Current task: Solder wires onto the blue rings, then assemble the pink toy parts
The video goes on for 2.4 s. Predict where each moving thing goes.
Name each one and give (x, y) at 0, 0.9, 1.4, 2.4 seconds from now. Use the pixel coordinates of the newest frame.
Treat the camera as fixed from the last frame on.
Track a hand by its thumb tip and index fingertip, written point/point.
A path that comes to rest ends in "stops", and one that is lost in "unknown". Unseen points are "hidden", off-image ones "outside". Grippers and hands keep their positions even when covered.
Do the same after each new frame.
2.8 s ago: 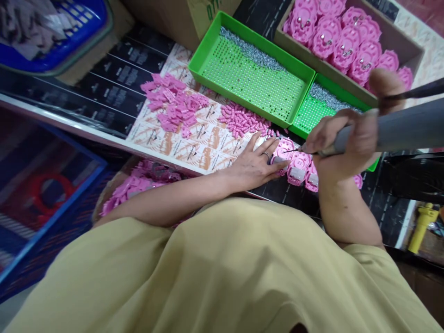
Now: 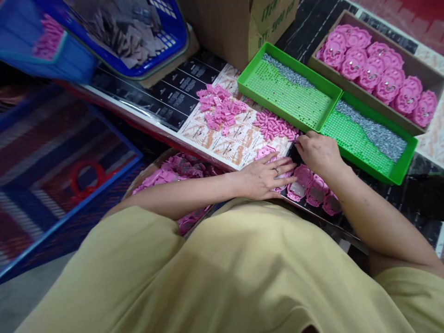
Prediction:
right hand: (297, 143)/(297, 145) (259, 147)/(269, 147) (273, 135)/(274, 135) (279, 151)/(282, 145)

